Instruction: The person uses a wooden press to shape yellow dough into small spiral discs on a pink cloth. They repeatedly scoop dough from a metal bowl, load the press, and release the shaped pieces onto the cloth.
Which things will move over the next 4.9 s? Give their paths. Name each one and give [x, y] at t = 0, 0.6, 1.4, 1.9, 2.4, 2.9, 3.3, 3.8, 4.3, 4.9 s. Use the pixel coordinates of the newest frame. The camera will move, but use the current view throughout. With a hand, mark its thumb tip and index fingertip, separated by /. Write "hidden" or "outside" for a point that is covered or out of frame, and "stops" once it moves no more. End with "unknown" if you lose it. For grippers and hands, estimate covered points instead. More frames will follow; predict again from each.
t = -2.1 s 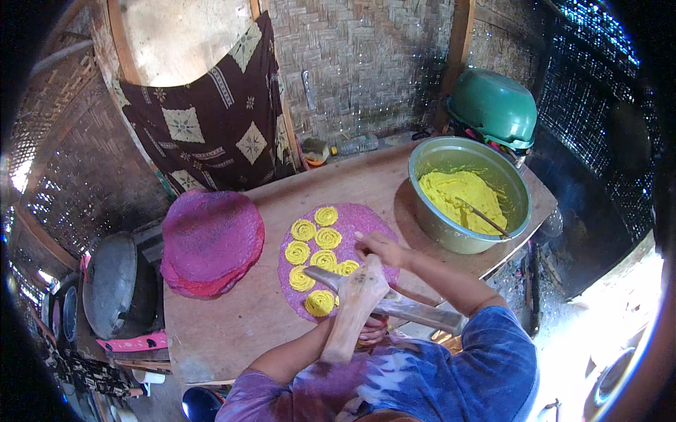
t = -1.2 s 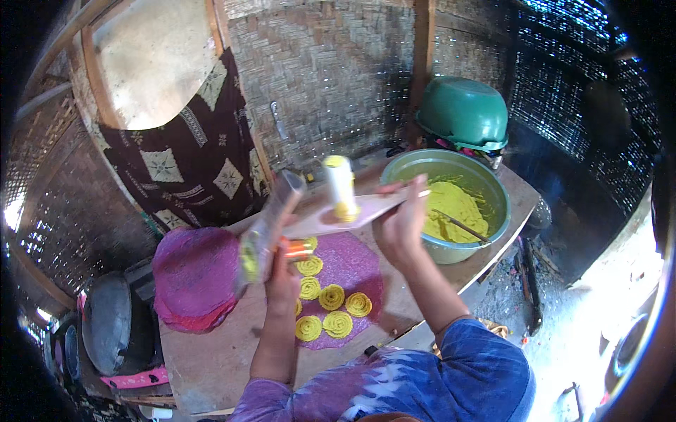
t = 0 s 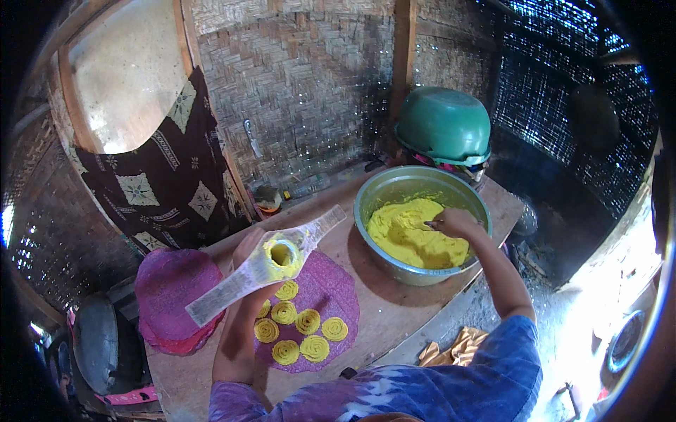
wooden press handle with orange can barrel: [280, 254] [309, 253] [253, 234] [247, 247] [260, 230] [273, 228] [225, 224] [283, 302] [305, 337] [355, 283]
wooden press plunger with white peg: [243, 278] [232, 277] [221, 298] [205, 306] [219, 296] [225, 282] [298, 282] [369, 281] [321, 327] [406, 268]
thin dough spatula: [433, 225] [346, 242] [326, 224] [334, 249] [312, 235] [328, 245] [439, 250] stops
round pink mesh mat with dough spirals: [306, 309] [306, 309] [306, 309] [306, 309] [306, 309] [306, 309] [306, 309] [306, 309] [306, 309] [291, 314]
left hand: [290, 263]/[280, 247] [310, 253]/[299, 239] [276, 235]/[267, 225] [265, 242]/[255, 233] [280, 227]/[270, 219] [285, 224]/[272, 218] [240, 239]/[239, 232] [296, 295]/[295, 282] [342, 362]/[345, 334] [299, 363]/[292, 354]
right hand: [431, 225]/[438, 225] [362, 246]/[353, 230] [359, 228]/[341, 211] [361, 253]/[347, 241] [337, 256]/[325, 237] [366, 260]/[354, 239] [383, 255]/[371, 252] [366, 274]/[348, 245] [338, 362]/[316, 302] [419, 319]/[359, 305]

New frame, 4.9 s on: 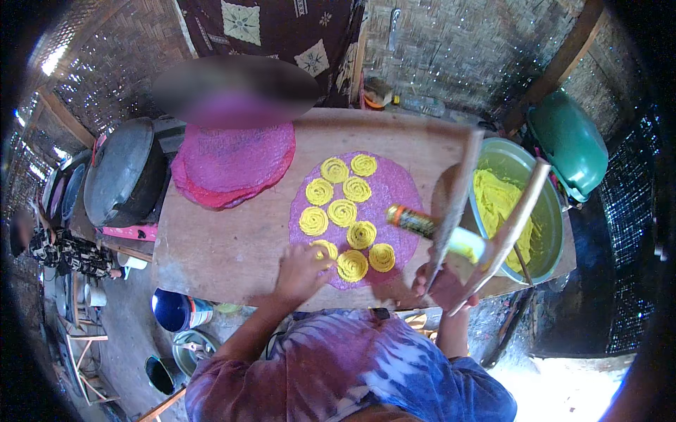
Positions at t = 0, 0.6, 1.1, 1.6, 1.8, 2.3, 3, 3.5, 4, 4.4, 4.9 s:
wooden press handle with orange can barrel: [446, 230] [454, 220] [374, 275] [356, 249] [352, 251] [369, 228] [359, 224] [372, 216] [385, 226] [380, 252] [366, 232]
wooden press plunger with white peg: [499, 249] [505, 240] [440, 248] [392, 236] [381, 235] [405, 217] [398, 215] [412, 210] [427, 219] [430, 234] [386, 218]
round pink mesh mat with dough spirals: [355, 218] [342, 218] [329, 221] stops
left hand: [333, 274]/[332, 261] [280, 267]/[285, 255] [326, 188]/[376, 122] [325, 159]/[355, 163] [316, 168]/[340, 172] [330, 142]/[361, 157] [323, 218]/[329, 220] [310, 239]/[312, 245] [306, 229]/[308, 218] [328, 122]/[395, 132] [317, 161]/[336, 161]
right hand: [478, 305]/[432, 253] [492, 294]/[444, 244] [449, 275]/[384, 273] [418, 261]/[377, 276] [406, 264]/[378, 273] [423, 257]/[398, 252] [414, 256]/[383, 248] [424, 254]/[391, 242] [437, 267]/[400, 249] [457, 260]/[397, 277] [408, 239]/[398, 257]

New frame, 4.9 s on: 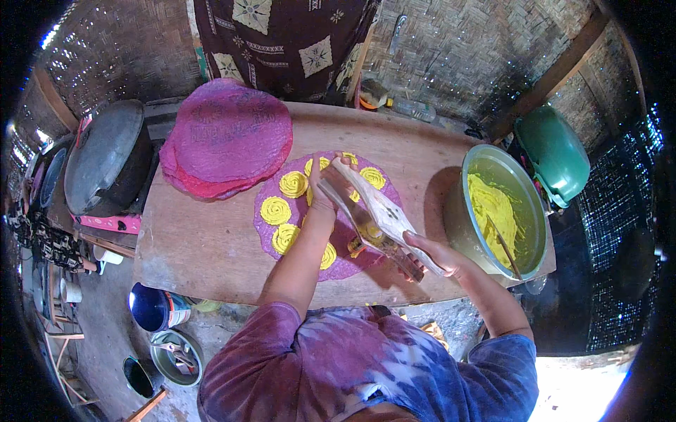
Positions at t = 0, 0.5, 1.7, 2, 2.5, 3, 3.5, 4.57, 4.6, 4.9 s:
wooden press handle with orange can barrel: [367, 228] [379, 220] [395, 214] [403, 207] [399, 214] [380, 201] [358, 197] [380, 197] [380, 198] [380, 191]
wooden press plunger with white peg: [387, 214] [400, 207] [420, 207] [429, 203] [426, 209] [407, 188] [374, 185] [398, 190] [398, 191] [397, 186]
left hand: [316, 156]/[337, 157] [315, 145]/[342, 145] [356, 202]/[362, 210] [347, 220]/[347, 226] [341, 254]/[341, 249] [314, 104]/[360, 113] [296, 139]/[322, 142] [347, 170]/[359, 187] [350, 176]/[360, 193] [351, 182]/[355, 194]
right hand: [410, 234]/[397, 254] [424, 229]/[413, 253] [438, 242]/[419, 250] [442, 236]/[422, 244] [440, 243]/[420, 249] [430, 205]/[402, 225] [395, 190]/[388, 218] [418, 206]/[412, 229] [418, 208]/[411, 229] [415, 204]/[407, 224]

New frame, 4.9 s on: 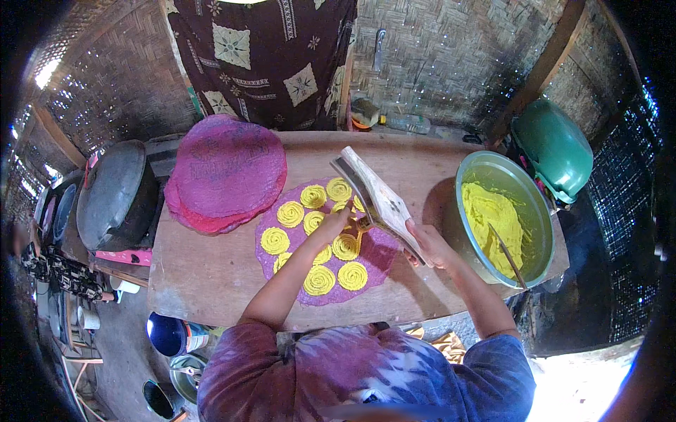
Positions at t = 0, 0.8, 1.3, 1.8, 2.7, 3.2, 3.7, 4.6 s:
wooden press handle with orange can barrel: [372, 213] [383, 222] [376, 237] [383, 233] [402, 198] [370, 222] [372, 226] [405, 223]
wooden press plunger with white peg: [389, 207] [408, 215] [388, 223] [397, 217] [421, 193] [387, 213] [392, 220] [423, 223]
left hand: [347, 205]/[354, 217] [319, 173]/[347, 169] [323, 174]/[342, 179] [323, 167]/[343, 171] [335, 161]/[362, 174] [340, 207]/[347, 215] [347, 227]/[349, 233] [371, 245]/[368, 232]
right hand: [408, 224]/[402, 243] [433, 230]/[417, 252] [407, 229]/[407, 259] [418, 223]/[422, 254] [439, 208]/[428, 225] [408, 227]/[400, 252] [410, 234]/[400, 256] [440, 238]/[426, 262]

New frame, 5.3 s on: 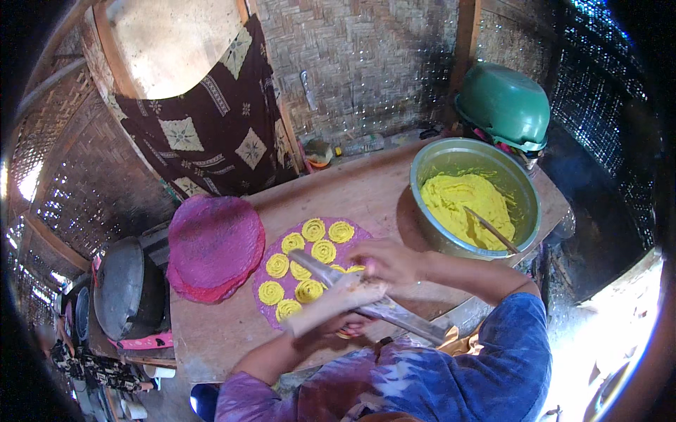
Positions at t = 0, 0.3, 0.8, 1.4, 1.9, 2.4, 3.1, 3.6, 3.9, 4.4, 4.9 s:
wooden press handle with orange can barrel: [375, 304] [345, 256] [292, 202] [271, 197] [321, 204] [368, 193] [287, 183] [335, 223] [313, 202] [318, 180] [287, 167]
wooden press plunger with white peg: [343, 296] [356, 310] [397, 182] [313, 224] [304, 211] [293, 196] [271, 240] [255, 234] [254, 242] [257, 232] [311, 224]
thin dough spatula: [491, 229] [491, 229] [491, 229] [500, 200] [476, 208] [472, 196] [389, 177] [376, 222] [350, 168] [364, 196] [481, 220]
left hand: [372, 326]/[385, 304] [352, 306]/[366, 289] [297, 203]/[298, 191] [297, 206]/[287, 193] [332, 219]/[324, 201] [369, 199]/[358, 179] [318, 183]/[310, 174] [344, 220]/[333, 200] [333, 192]/[328, 184] [331, 175]/[321, 170] [304, 179]/[297, 169]
right hand: [360, 278]/[348, 270] [346, 316]/[315, 297] [487, 161]/[470, 158] [504, 208]/[504, 209] [476, 209]/[477, 209] [497, 194]/[486, 202] [437, 201]/[418, 174] [407, 228]/[385, 208] [392, 203]/[380, 170] [385, 221]/[377, 203] [480, 223]/[481, 218]

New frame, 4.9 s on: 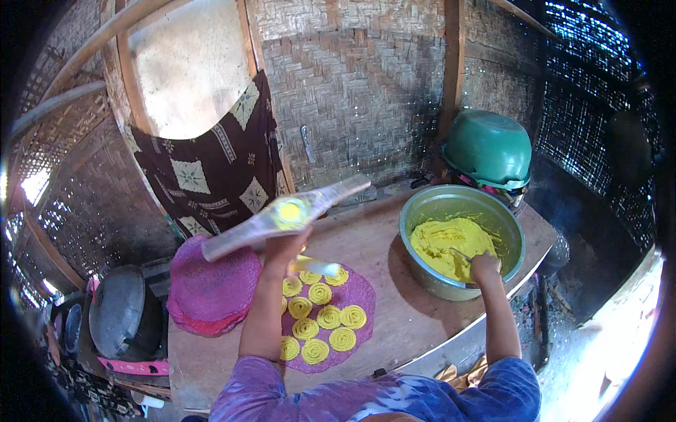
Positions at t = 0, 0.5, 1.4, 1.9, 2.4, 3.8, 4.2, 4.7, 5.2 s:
wooden press handle with orange can barrel: [288, 214] [289, 260] [339, 303] [347, 270] [343, 267] [347, 266] [278, 339] [217, 393] [216, 388]
wooden press plunger with white peg: [308, 265] [395, 274] [376, 280] [363, 246] [350, 251] [350, 249] [271, 284] [204, 376] [204, 370]
round pink mesh mat with dough spirals: [318, 316] [318, 316] [318, 316] [318, 316] [318, 316] [318, 316] [313, 321] [313, 321] [323, 300]
left hand: [303, 226]/[297, 217] [310, 259]/[308, 254] [347, 331]/[357, 301] [306, 220]/[323, 213] [297, 235]/[308, 231] [286, 236]/[292, 232] [175, 267]/[198, 279] [159, 408]/[161, 389] [150, 398]/[157, 381]
right hand: [464, 261]/[465, 257] [400, 255]/[374, 271] [404, 300]/[372, 317] [385, 251]/[376, 286] [366, 259]/[372, 279] [366, 283]/[366, 285] [368, 295]/[360, 286] [377, 293]/[378, 287] [351, 249]/[355, 247]

